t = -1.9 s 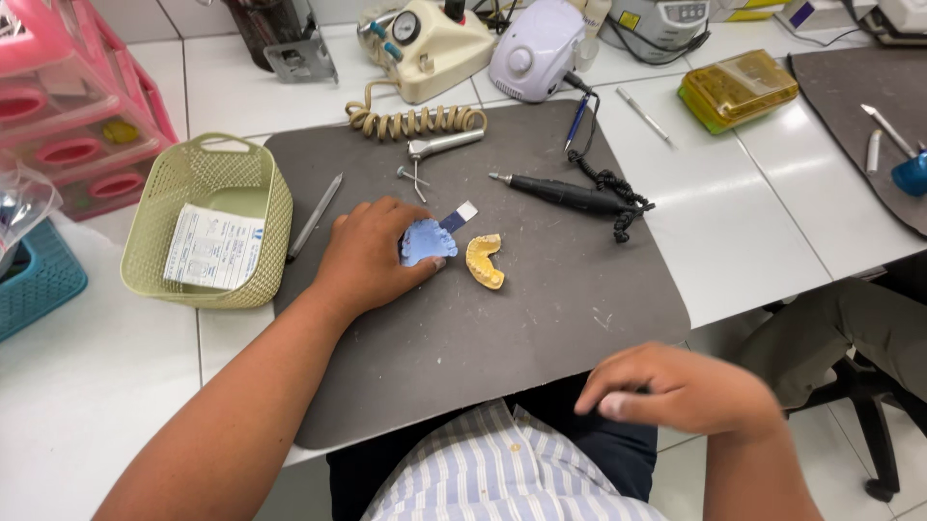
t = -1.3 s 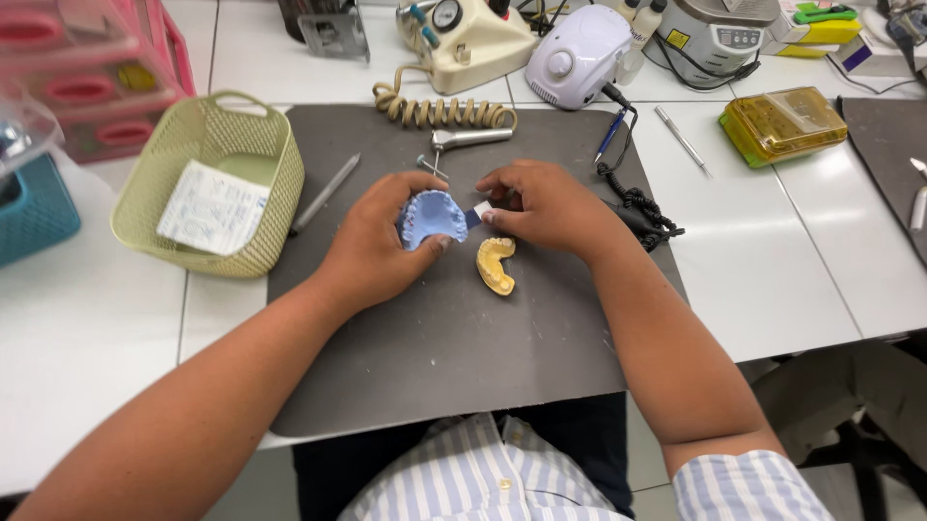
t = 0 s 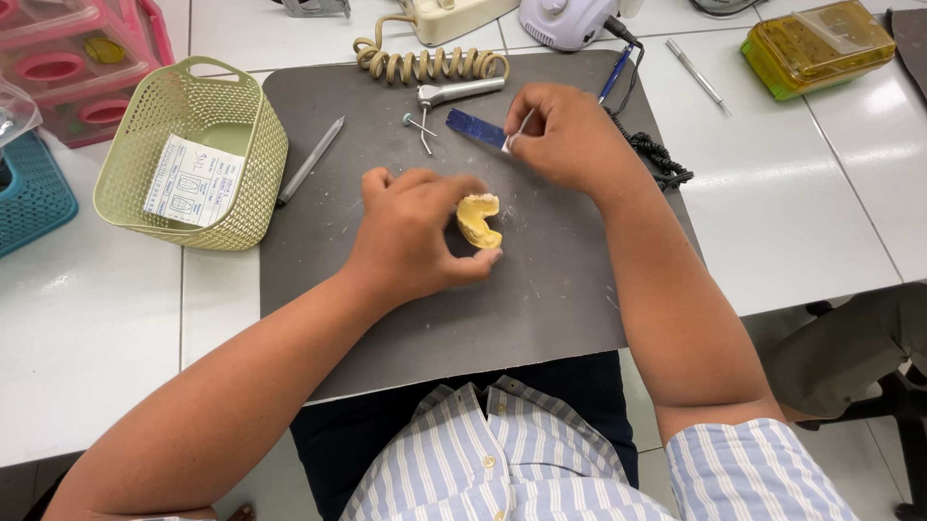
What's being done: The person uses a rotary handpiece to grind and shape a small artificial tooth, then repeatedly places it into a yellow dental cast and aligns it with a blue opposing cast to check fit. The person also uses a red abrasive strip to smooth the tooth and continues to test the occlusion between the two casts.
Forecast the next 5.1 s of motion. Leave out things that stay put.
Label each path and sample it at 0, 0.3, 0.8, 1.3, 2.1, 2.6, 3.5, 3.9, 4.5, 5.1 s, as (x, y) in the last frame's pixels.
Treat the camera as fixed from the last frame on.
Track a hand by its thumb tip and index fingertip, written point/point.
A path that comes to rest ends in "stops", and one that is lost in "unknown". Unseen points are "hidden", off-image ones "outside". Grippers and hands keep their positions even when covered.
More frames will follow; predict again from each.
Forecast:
yellow dental cast: (477, 220) (448, 219) (457, 218) (457, 224) (446, 265) (445, 280) (429, 213) (407, 156) (421, 174) (426, 183)
blue and red strip with white tab: (478, 130) (484, 145) (468, 129) (468, 129) (468, 129) (468, 129) (468, 129) (486, 142) (477, 128) (480, 153)
small artificial tooth: hidden hidden hidden hidden (457, 280) (459, 302) (444, 190) (438, 145) (447, 160) (456, 177)
left hand: (489, 259)/(480, 196) (452, 256)/(458, 187) (465, 254)/(455, 181) (461, 296)/(456, 207) (384, 244)/(490, 247) (384, 248)/(480, 269) (374, 236)/(440, 190) (406, 196)/(397, 129) (435, 217)/(418, 138) (427, 218)/(424, 152)
right hand: (511, 147)/(517, 134) (503, 159)/(506, 164) (473, 180)/(466, 181) (513, 207)/(489, 191) (465, 314)/(493, 276) (460, 336)/(491, 288) (473, 237)/(477, 213) (515, 175)/(530, 150) (524, 128)/(521, 122) (515, 135)/(509, 127)

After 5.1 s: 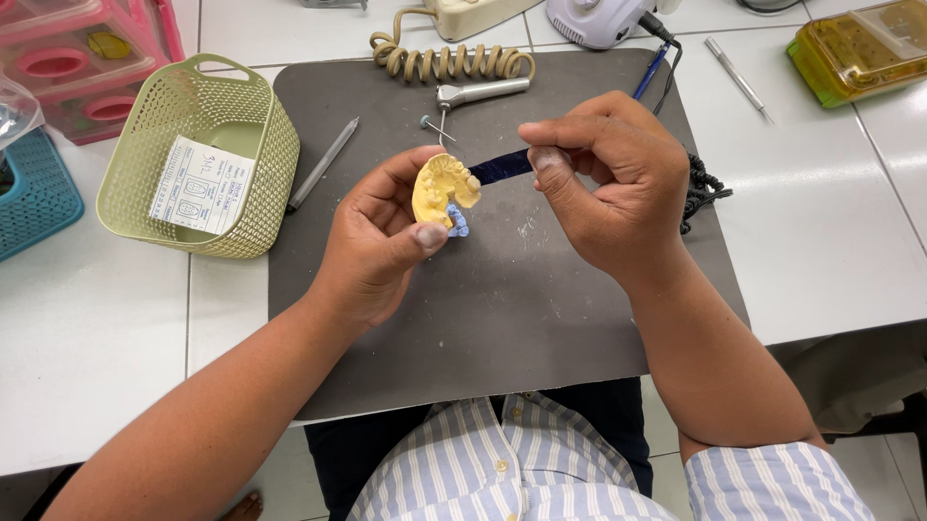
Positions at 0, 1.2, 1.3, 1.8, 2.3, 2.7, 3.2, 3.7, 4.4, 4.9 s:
blue dental cast: (456, 221) hidden hidden (444, 222) (545, 151) (530, 161) (514, 212) (495, 241) (505, 238) (501, 221)
yellow dental cast: (442, 190) (455, 210) (448, 206) (399, 160) (411, 202) (439, 245) (450, 262) (462, 268) (474, 266) (476, 250)
blue and red strip with white tab: (501, 168) (507, 195) (508, 182) (458, 103) (468, 153) (507, 200) (502, 245) hidden hidden hidden
small artificial tooth: (474, 184) (486, 201) (481, 196) (434, 146) (446, 190) (473, 234) hidden hidden hidden hidden
left hand: (442, 229)/(440, 156) (461, 261)/(456, 175) (451, 256)/(447, 168) (398, 217)/(386, 126) (393, 251)/(408, 170) (433, 291)/(444, 215) (467, 316)/(456, 220) (495, 320)/(461, 227) (504, 317)/(470, 221) (507, 305)/(468, 205)
right hand: (538, 143)/(532, 134) (536, 191)/(535, 168) (566, 192)/(548, 153) (454, 256)/(461, 207) (586, 115)/(527, 134) (583, 155)/(517, 150) (552, 249)/(511, 184) (511, 322)/(507, 205) (518, 317)/(525, 197) (512, 293)/(514, 181)

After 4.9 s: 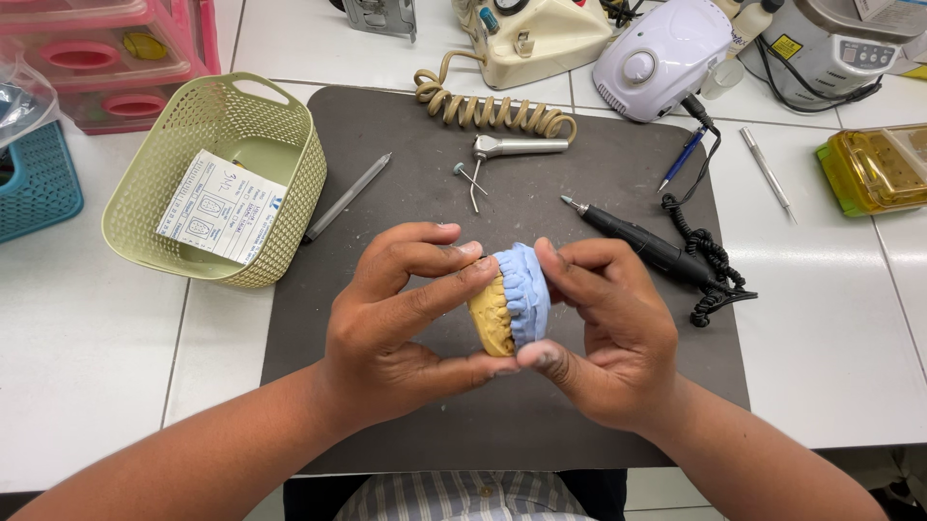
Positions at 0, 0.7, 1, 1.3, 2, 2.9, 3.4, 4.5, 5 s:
blue dental cast: (524, 295) (506, 305) (480, 272) (475, 260) (454, 262) (446, 231) (444, 249) (432, 254) (432, 255)
yellow dental cast: (491, 314) (502, 349) (487, 319) (485, 299) (470, 297) (444, 257) hidden (440, 284) (440, 284)
blue and red strip with white tab: hidden (447, 312) (471, 337) (471, 337) (483, 336) (544, 292) (559, 284) (478, 288) (478, 274)
left hand: (512, 374)/(491, 270) (515, 385)/(516, 263) (508, 340)/(474, 244) (509, 315)/(474, 241) (486, 293)/(470, 223) (453, 257)/(464, 206) (449, 276)/(467, 226) (430, 267)/(441, 229) (429, 263)/(439, 230)
right hand: (521, 363)/(539, 249) (523, 369)/(522, 274) (510, 334)/(545, 277) (499, 312)/(522, 280) (499, 364)/(519, 327) (603, 298)/(604, 295) (629, 274)/(621, 270) (545, 287)/(534, 282) (537, 281)/(532, 277)

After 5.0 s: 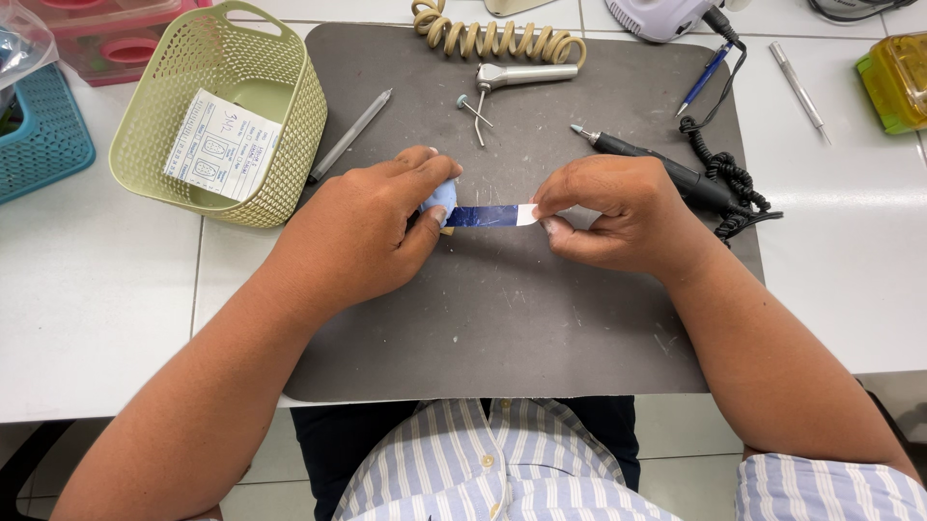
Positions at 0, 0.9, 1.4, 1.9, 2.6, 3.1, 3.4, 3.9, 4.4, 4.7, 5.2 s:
blue dental cast: (440, 198) (431, 184) (432, 173) (412, 154) (486, 221) (489, 195) (474, 170) (465, 167) (478, 200) (488, 235) (482, 203)
yellow dental cast: (446, 229) (447, 226) (448, 225) (434, 179) (500, 257) (511, 226) (495, 201) (503, 169) (515, 192) (524, 227) (518, 192)
blue and red strip with white tab: (488, 216) (489, 226) (483, 219) (461, 178) (444, 308) (467, 266) (446, 202) (515, 222) (550, 250) (563, 292) (560, 237)
left hand: (438, 206)/(447, 173) (444, 231)/(448, 179) (442, 233)/(440, 170) (425, 193)/(417, 126) (501, 300)/(494, 200) (513, 266)/(502, 158) (494, 234)/(467, 141) (508, 218)/(458, 115) (461, 254)/(461, 192) (480, 295)/(478, 231) (479, 259)/(473, 192)
right hand: (549, 222)/(543, 218) (555, 218)/(545, 181) (561, 212)/(552, 178) (513, 203)/(514, 161) (512, 292)/(532, 153) (519, 260)/(514, 161) (512, 228)/(531, 148) (486, 237)/(514, 144) (520, 262)/(530, 162) (517, 295)/(530, 194) (521, 255)/(530, 165)

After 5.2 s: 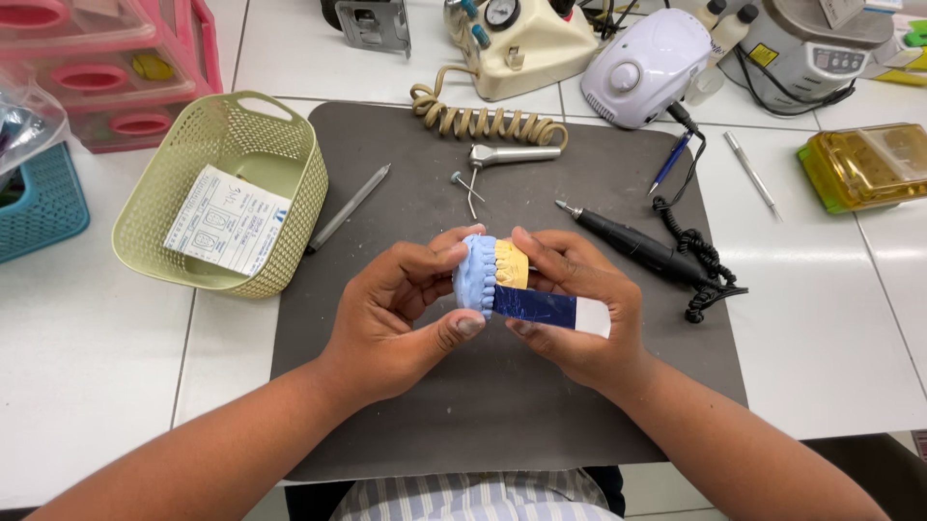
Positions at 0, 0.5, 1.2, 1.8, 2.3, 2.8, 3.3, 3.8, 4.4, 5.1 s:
blue dental cast: (475, 274) (476, 276) (477, 276) (437, 239) (432, 269) (425, 274) stops
yellow dental cast: (510, 265) (513, 269) (514, 276) (524, 243) (521, 248) (488, 277) (470, 291) (488, 275) (538, 212) (536, 192)
blue and red strip with white tab: (550, 310) (553, 320) (537, 337) (519, 288) (480, 362) stops
small artificial tooth: hidden hidden hidden (539, 240) (546, 236) (503, 256) (502, 254) (501, 253) hidden hidden
left hand: (472, 326)/(467, 261) (473, 330)/(467, 265) (474, 324)/(470, 266) (410, 233)/(430, 198) (417, 230)/(419, 218) (476, 304)/(477, 240) (481, 292)/(479, 266) (472, 286)/(478, 244) (479, 231)/(489, 190) (522, 228)/(534, 203)
right hand: (511, 321)/(519, 236) (516, 325)/(522, 237) (513, 338)/(523, 240) (574, 240)/(508, 218) (581, 232)/(506, 218) (532, 242)/(470, 256) (503, 251)/(466, 263) (524, 236)/(483, 248) (582, 181)/(538, 184) (557, 136)/(517, 163)

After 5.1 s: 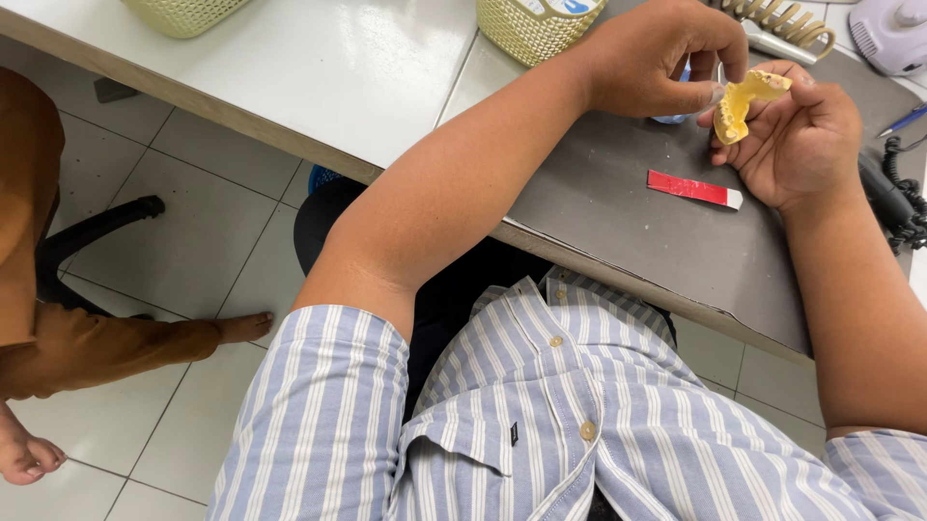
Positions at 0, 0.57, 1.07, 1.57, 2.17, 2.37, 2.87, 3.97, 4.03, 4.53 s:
yellow dental cast: (744, 101) (758, 93) (698, 104) (634, 157) (622, 173) (617, 172) (629, 171) (671, 148) (662, 149) (700, 141)
small artificial tooth: hidden hidden hidden hidden hidden hidden hidden (660, 106) (658, 105) (644, 136)
left hand: (759, 97)/(786, 74) (769, 114)/(787, 90) (690, 157)/(721, 66) (652, 146)/(658, 116) (643, 147)/(651, 128) (642, 147)/(647, 128) (654, 141)/(660, 128) (656, 112)/(666, 89) (657, 110)/(664, 86) (636, 147)/(647, 128)
right hand: (802, 47)/(747, 62) (810, 33)/(751, 41) (758, 60)/(702, 49) (686, 130)/(648, 128) (661, 142)/(628, 146) (658, 143)/(622, 147) (668, 144)/(634, 146) (727, 125)/(693, 123) (716, 128)/(685, 126) outside

